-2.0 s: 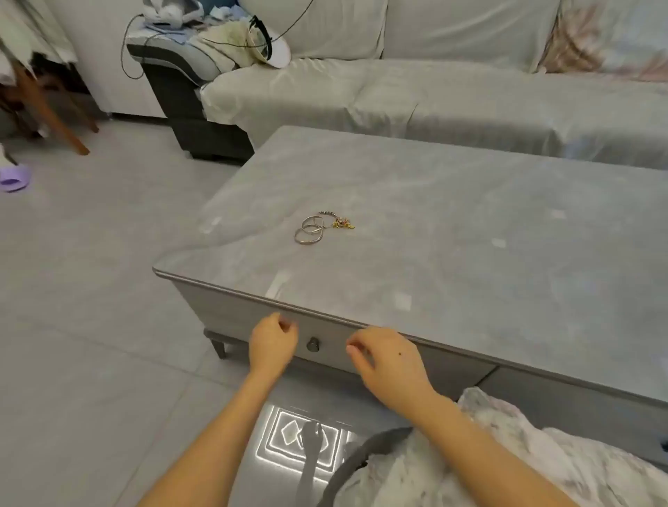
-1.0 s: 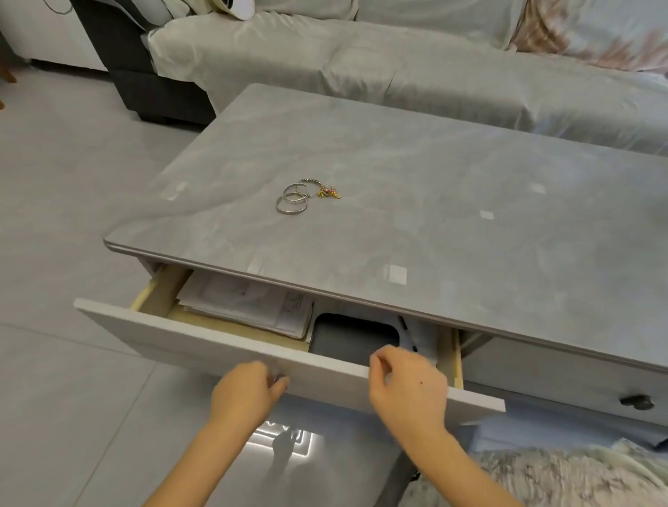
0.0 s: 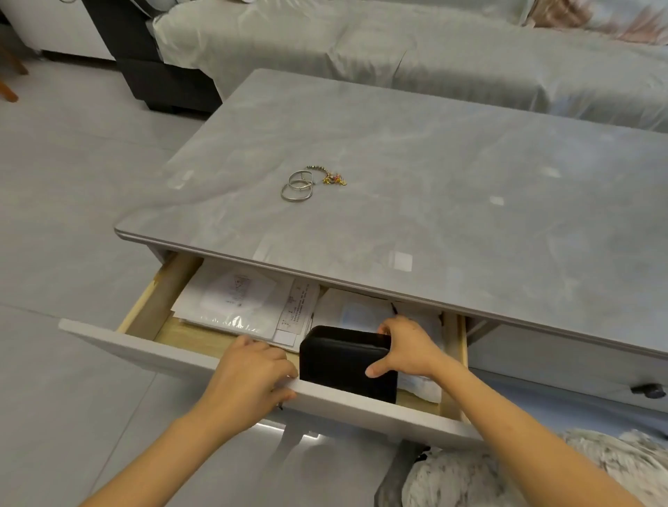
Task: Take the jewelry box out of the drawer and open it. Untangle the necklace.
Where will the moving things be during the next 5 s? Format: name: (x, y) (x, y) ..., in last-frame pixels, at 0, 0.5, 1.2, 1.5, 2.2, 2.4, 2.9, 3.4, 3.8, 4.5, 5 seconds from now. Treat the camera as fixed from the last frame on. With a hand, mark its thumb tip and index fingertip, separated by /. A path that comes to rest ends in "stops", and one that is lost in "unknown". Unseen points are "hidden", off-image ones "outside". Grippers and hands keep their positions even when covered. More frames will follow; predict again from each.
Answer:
grey drawer with metal knob: (278, 401) (291, 357) (307, 308) (307, 308) (307, 308) (307, 308) (307, 308) (307, 308) hidden hidden hidden
black jewelry box: (348, 363) (457, 273) (452, 234) (443, 213) (441, 211) (443, 208) (446, 197) (437, 193) (432, 200) (441, 165) (445, 160)
left hand: (293, 414)/(293, 389) (286, 366)/(282, 338) (336, 297)/(345, 254) (413, 235)/(428, 183) (418, 231)/(426, 193) (414, 229)/(425, 192) (421, 201)/(425, 174) (416, 141)/(411, 127) (394, 170)/(399, 156) (407, 141)/(412, 131) (442, 186)/(440, 181)
right hand: (364, 371)/(376, 328) (488, 275)/(508, 249) (484, 222)/(487, 227) (467, 193)/(466, 197) (442, 234)/(436, 255) (431, 233)/(430, 252) (462, 172)/(460, 183) (477, 211)/(475, 226) (477, 218)/(474, 233) (485, 183)/(489, 192) (465, 184)/(468, 190)

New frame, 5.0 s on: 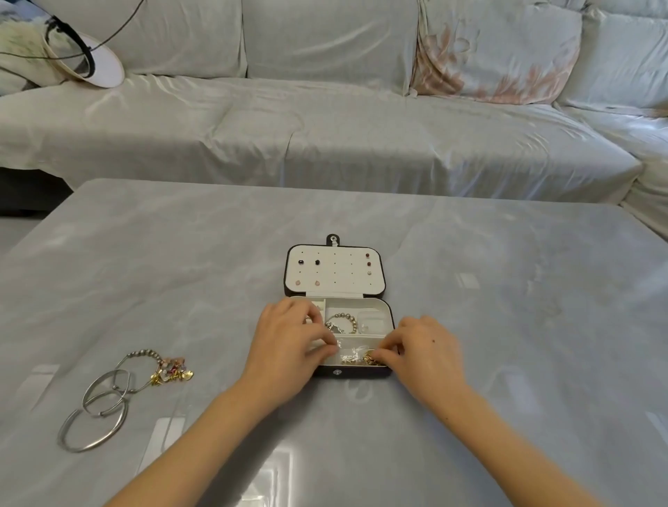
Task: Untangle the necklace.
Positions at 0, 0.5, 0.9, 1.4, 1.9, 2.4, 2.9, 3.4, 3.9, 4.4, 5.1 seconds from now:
tangled necklace with black swan pendant: (371, 356) (368, 359) (368, 357) (381, 338) (387, 340) (267, 487) (245, 453) (244, 436) (249, 436) (235, 448) (240, 434)
left hand: (337, 352)/(332, 346) (335, 330)/(339, 325) (325, 331)/(333, 330) (381, 347)/(374, 335) (356, 350)/(372, 358) (253, 504)/(243, 493) (226, 443)/(220, 440) (225, 411)/(227, 406) (238, 439)/(242, 419) (210, 461)/(228, 414) (201, 393)/(222, 377)
right hand: (368, 341)/(375, 344) (372, 349)/(381, 340) (384, 346)/(394, 355) (396, 311)/(391, 324) (410, 304)/(402, 321) (291, 456)/(287, 468) (275, 430)/(269, 444) (266, 414)/(272, 414) (253, 451)/(256, 461) (253, 433)/(255, 421) (342, 369)/(336, 367)

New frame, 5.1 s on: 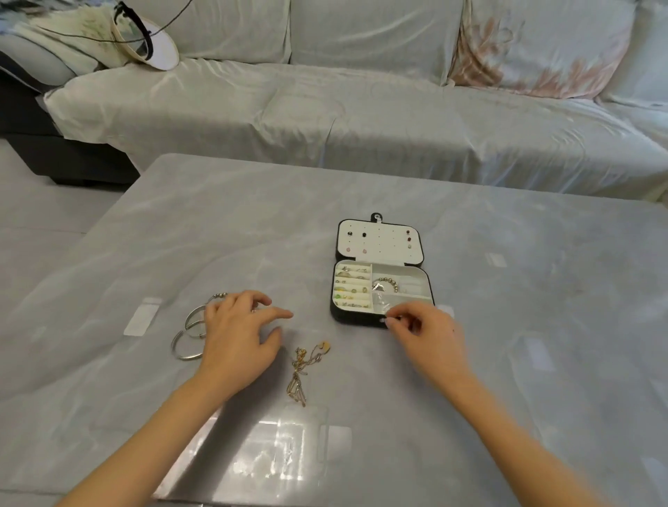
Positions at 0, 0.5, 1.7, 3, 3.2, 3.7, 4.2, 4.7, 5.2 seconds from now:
silver chain necklace with gold charms: hidden (376, 288) (447, 323) (468, 347) (469, 345) (456, 330) (461, 334) (465, 338) (469, 342)
thin gold and silver necklace: (405, 312) (405, 312) (405, 312) (405, 312) (405, 312) (405, 312) (394, 316) (409, 316) (435, 309)
left hand: (281, 324)/(291, 317) (360, 263)/(363, 260) (438, 321)/(440, 327) (484, 304)/(480, 308) (479, 301)/(477, 304) (402, 272)/(405, 273) (384, 295)/(382, 293) (373, 301)/(379, 300) (374, 299)/(387, 296)
right hand: (389, 318)/(384, 316) (372, 277)/(382, 279) (454, 315)/(458, 316) (501, 367)/(505, 367) (500, 364)/(505, 365) (463, 314)/(464, 327) (395, 308)/(410, 289) (411, 307)/(429, 314) (443, 289)/(440, 300)

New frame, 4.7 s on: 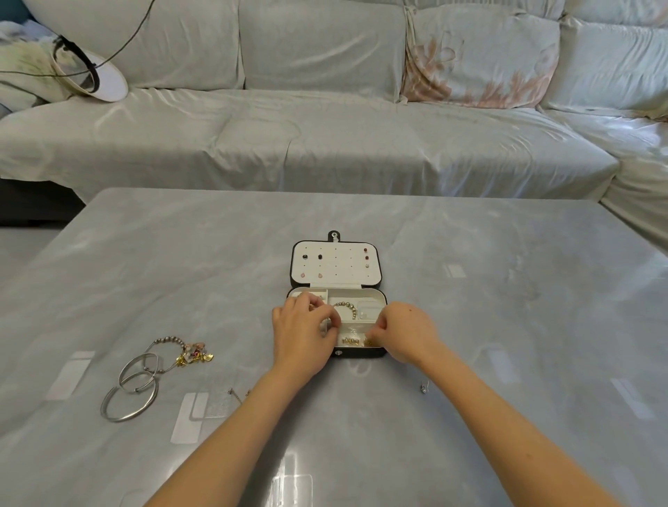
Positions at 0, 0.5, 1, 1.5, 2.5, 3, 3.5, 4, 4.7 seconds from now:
tangled necklace with black swan pendant: (253, 404) (253, 404) (253, 404) (253, 404) (253, 404) (254, 411) (258, 411) (256, 412) (249, 423)
thin gold and silver necklace: (367, 340) (382, 335) (401, 453) (380, 459) (382, 445) (383, 439) stops
left hand: (331, 327)/(337, 325) (330, 325)/(344, 321) (388, 459)/(393, 459) (349, 419)/(352, 418) (243, 393)/(245, 390) (243, 406)/(244, 403) (248, 407)/(249, 398) (225, 415)/(242, 396) (230, 408)/(236, 404)
right hand: (370, 330)/(387, 336) (392, 312)/(389, 324) (406, 424)/(414, 435) (370, 429)/(382, 436) (298, 407)/(296, 412) (261, 390)/(266, 380) (270, 402)/(270, 397) (274, 394)/(278, 390) (266, 401)/(267, 398)

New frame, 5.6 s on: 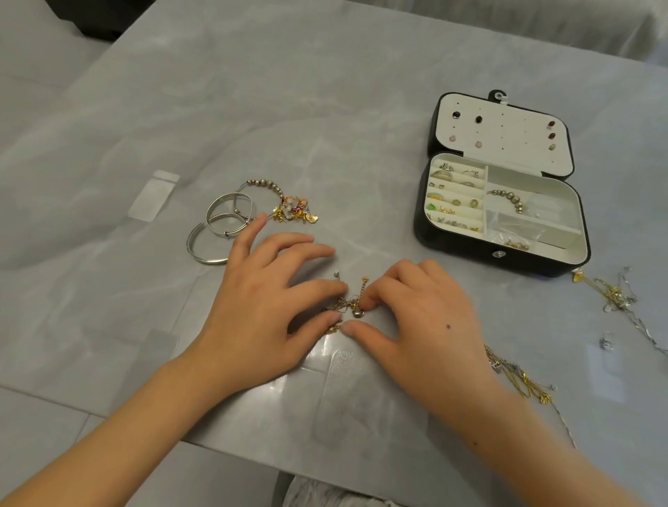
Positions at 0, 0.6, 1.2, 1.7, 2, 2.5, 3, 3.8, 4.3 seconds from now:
tangled necklace with black swan pendant: (348, 304) (355, 321) (362, 320) (359, 322) (358, 327) (352, 327) (349, 324) (362, 314) (356, 342)
left hand: (342, 304)/(342, 285) (343, 344)/(337, 280) (360, 326)/(352, 325) (350, 321)/(354, 325) (348, 317)/(350, 317) (347, 306)/(347, 307) (353, 301)/(350, 302) (351, 309)/(343, 306) (322, 337)/(315, 345)
right hand: (344, 315)/(363, 311) (380, 336)/(386, 337) (387, 326)/(391, 338) (377, 308)/(386, 306) (392, 337)/(397, 338) (390, 349)/(395, 355) (358, 314)/(363, 324) (366, 260)/(375, 260) (374, 358)/(393, 363)

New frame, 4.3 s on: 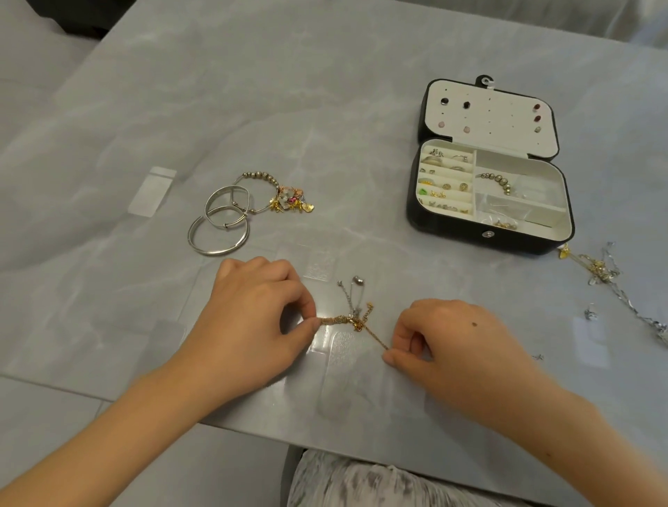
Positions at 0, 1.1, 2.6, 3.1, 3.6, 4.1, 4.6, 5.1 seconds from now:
tangled necklace with black swan pendant: (355, 322) (352, 313) (337, 316) (338, 305) (341, 301) (338, 296) stops
left hand: (322, 318)/(316, 327) (340, 301)/(339, 307) (316, 318)/(336, 311) (317, 311)/(339, 303) (335, 294)/(336, 296) (311, 271)/(318, 273) (299, 267)/(304, 273) (295, 247)/(302, 251)
right hand: (373, 336)/(391, 341) (374, 298)/(375, 300) (354, 309)/(354, 314) (348, 297)/(346, 299) (354, 294)/(342, 290) (359, 284)/(336, 281) (372, 305)/(346, 298) (372, 312)/(359, 307)

